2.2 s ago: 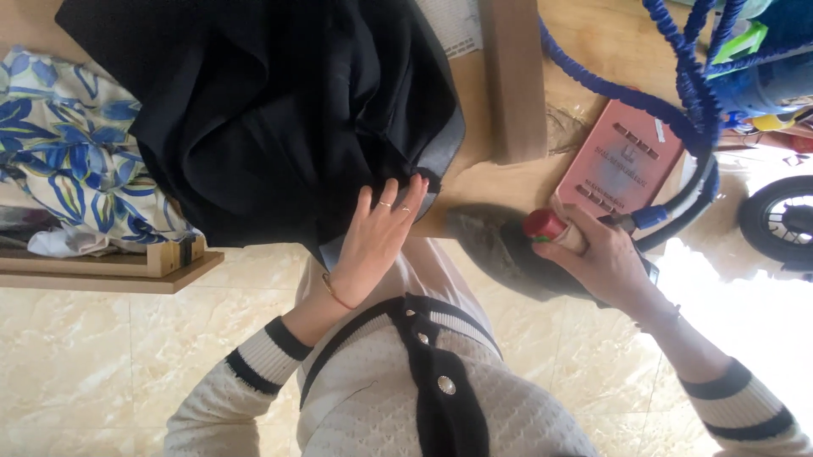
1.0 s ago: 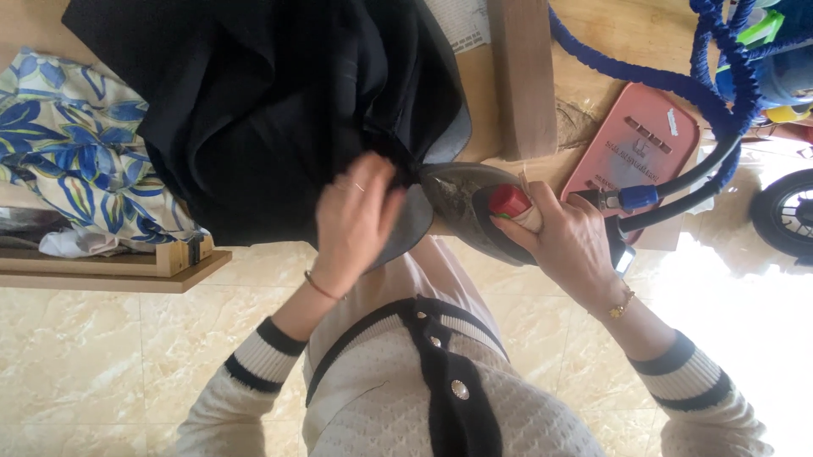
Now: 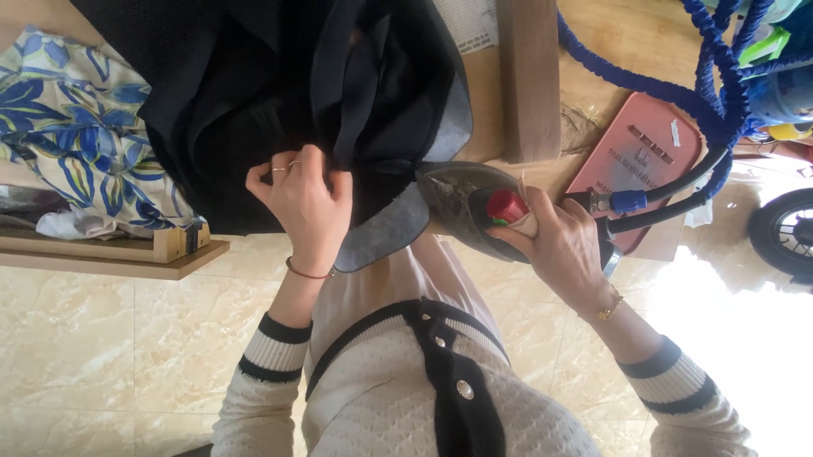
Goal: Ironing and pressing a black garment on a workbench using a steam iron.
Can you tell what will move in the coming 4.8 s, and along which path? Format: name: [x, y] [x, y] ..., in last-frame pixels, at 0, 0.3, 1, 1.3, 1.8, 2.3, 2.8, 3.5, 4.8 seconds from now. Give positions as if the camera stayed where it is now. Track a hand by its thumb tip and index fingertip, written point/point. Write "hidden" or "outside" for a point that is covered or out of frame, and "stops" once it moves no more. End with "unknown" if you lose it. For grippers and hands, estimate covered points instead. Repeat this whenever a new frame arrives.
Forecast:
steam iron with red handle: [511, 216] [502, 210] [508, 214] [508, 216] [501, 209] [503, 215] [517, 229] [506, 222] [488, 209]
left hand: [329, 167]/[327, 169] [333, 170]/[327, 168] [398, 190]/[402, 170] [399, 193]/[404, 170] [397, 198]/[404, 168] [387, 189]/[389, 166] [402, 202]/[410, 170] [399, 200]/[407, 171] [376, 177]/[373, 147]
right hand: [489, 232]/[524, 203] [480, 218]/[516, 198] [483, 225]/[523, 203] [490, 223]/[526, 207] [481, 225]/[520, 202] [489, 221]/[522, 200] [505, 232]/[538, 211] [493, 226]/[528, 203] [463, 215]/[504, 192]

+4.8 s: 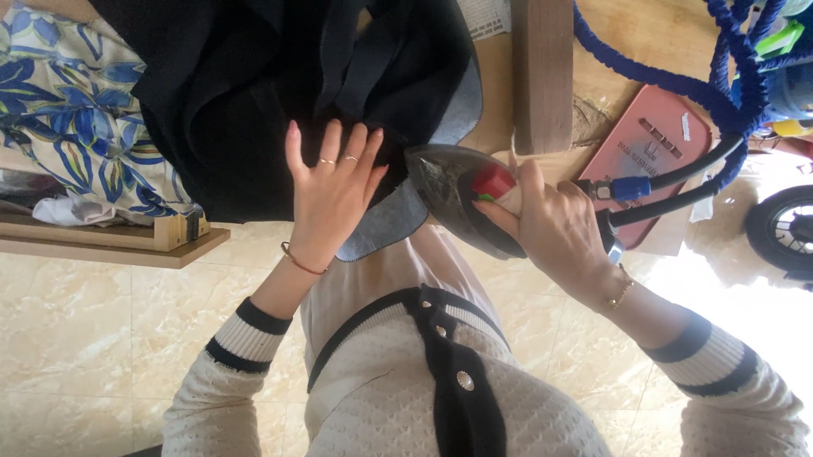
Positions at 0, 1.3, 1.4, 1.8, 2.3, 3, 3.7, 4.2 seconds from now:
steam iron with red handle: [502, 201] [500, 194] [500, 193] [489, 186] [507, 202] [522, 209] [650, 213] [662, 198]
left hand: [387, 166]/[384, 135] [376, 159]/[384, 136] [375, 158]/[383, 136] [365, 150]/[376, 129] [366, 157]/[381, 130] [400, 190]/[415, 180] [435, 211]/[439, 165] [389, 213]/[384, 188]
right hand: [476, 206]/[519, 183] [475, 202]/[518, 176] [478, 200]/[517, 177] [463, 190]/[502, 162] [488, 207]/[527, 181] [509, 217]/[547, 190] [669, 198]/[670, 190] [697, 157]/[702, 152]

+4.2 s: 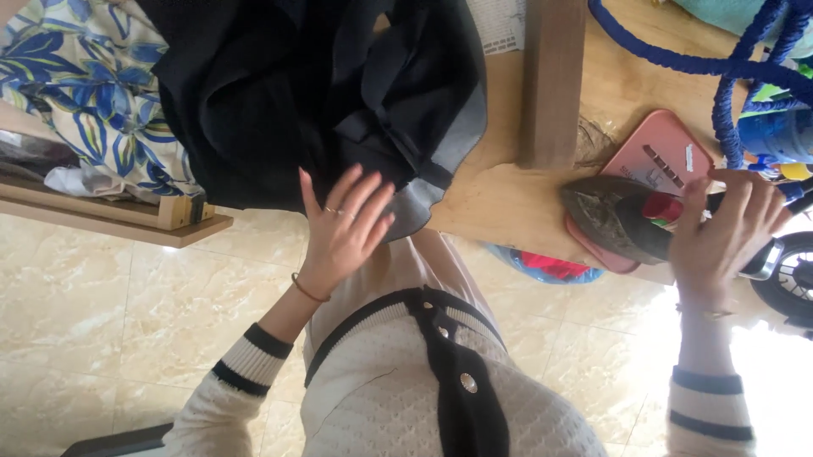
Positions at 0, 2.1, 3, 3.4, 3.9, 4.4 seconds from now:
black garment: [315, 104] outside outside outside outside [268, 48]
left hand: [392, 213]/[389, 188] outside unknown
right hand: [698, 186]/[703, 181] outside outside outside outside [464, 127]/[480, 127]

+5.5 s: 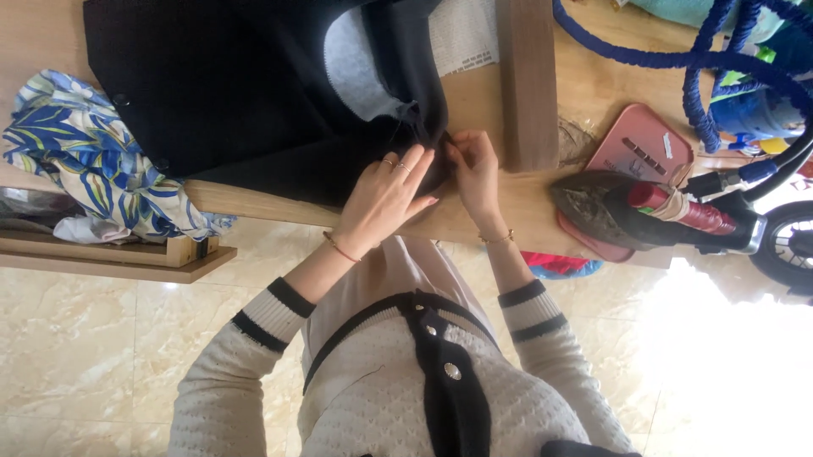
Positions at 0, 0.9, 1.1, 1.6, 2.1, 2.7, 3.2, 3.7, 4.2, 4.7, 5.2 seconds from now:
steam iron with red handle: [650, 213] [650, 213] [650, 213] [650, 213] [650, 213] [650, 213] [650, 213] [650, 213] [650, 213] [653, 207] [603, 252]
black garment: [273, 95] [276, 92] [276, 92] [274, 101] [273, 106] [273, 103] [274, 104] [275, 103] [278, 100] [276, 105] [270, 116]
left hand: [432, 199]/[431, 153] [429, 204]/[426, 160] [426, 212]/[426, 163] [416, 229]/[415, 177] [423, 223]/[428, 177] [418, 232]/[421, 188] [403, 239]/[398, 233] [416, 223]/[423, 183] [425, 229]/[435, 182] [421, 226]/[424, 180] [414, 230]/[424, 187]
right hand: [450, 144]/[459, 138] [466, 156]/[462, 141] [431, 195]/[438, 157] [428, 205]/[430, 172] [432, 210]/[444, 171] [424, 229]/[432, 185] [420, 220]/[433, 184] [432, 217]/[438, 188] [463, 197]/[471, 191] [637, 219]/[662, 195] [604, 255]/[617, 205]

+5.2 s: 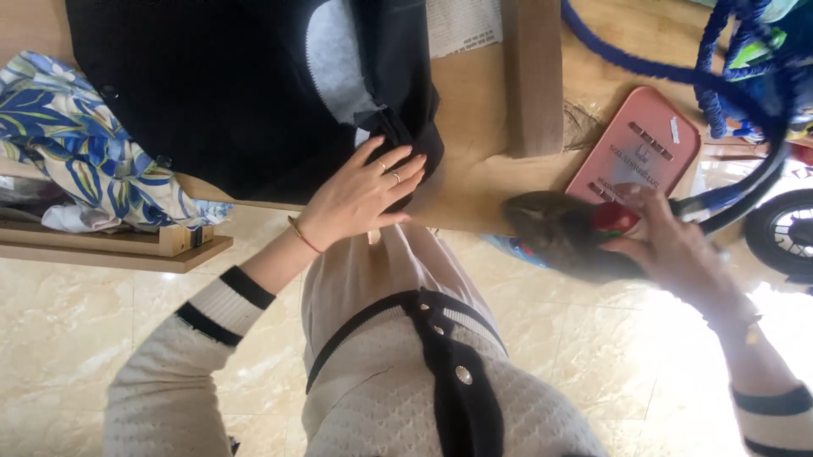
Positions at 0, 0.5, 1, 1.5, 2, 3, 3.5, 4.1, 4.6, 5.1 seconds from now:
steam iron with red handle: [607, 239] [520, 214] [503, 199] [498, 198] [501, 198] [503, 199] [494, 194] [497, 201] [512, 222] [511, 211]
left hand: [411, 216]/[422, 172] [411, 227]/[417, 174] [404, 204]/[394, 146] [382, 177]/[363, 144] [390, 177]/[386, 127] [332, 139]/[407, 123] [369, 187]/[386, 158] [361, 173]/[385, 161] [381, 181]/[404, 153] [382, 180]/[409, 157]
right hand: [606, 242]/[621, 191] [497, 222]/[523, 190] [472, 210]/[501, 176] [472, 198]/[499, 172] [474, 196]/[500, 170] [479, 201]/[505, 177] [467, 197]/[494, 175] [473, 203]/[501, 182] [491, 224]/[518, 201] [488, 219]/[519, 188]

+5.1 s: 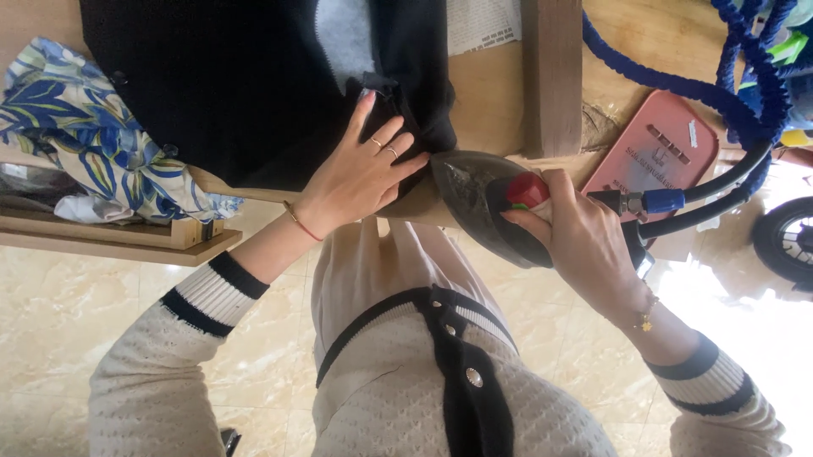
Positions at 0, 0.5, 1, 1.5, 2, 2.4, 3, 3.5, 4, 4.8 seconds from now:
steam iron with red handle: [531, 212] [512, 204] [542, 224] [676, 210] [689, 206] [689, 206] [689, 206] [689, 206] [689, 206] [649, 239]
black garment: [269, 86] [272, 86] [276, 83] [276, 94] [282, 92] [308, 115] [304, 118] [304, 119] [309, 118] [308, 143]
left hand: [399, 178]/[426, 156] [410, 173]/[421, 141] [417, 183]/[426, 153] [416, 206]/[431, 155] [371, 201]/[388, 164] [433, 222]/[441, 212] [434, 256]/[430, 186] [430, 244]/[434, 173] [430, 246]/[449, 176] [431, 245]/[446, 181]
right hand: [507, 220]/[540, 189] [486, 211]/[517, 182] [515, 223]/[544, 200] [670, 187]/[684, 177] [467, 147]/[486, 138] [486, 179]/[480, 173] [460, 144]/[443, 119] [449, 173]/[455, 126] [481, 219]/[479, 196] [656, 234]/[654, 197]

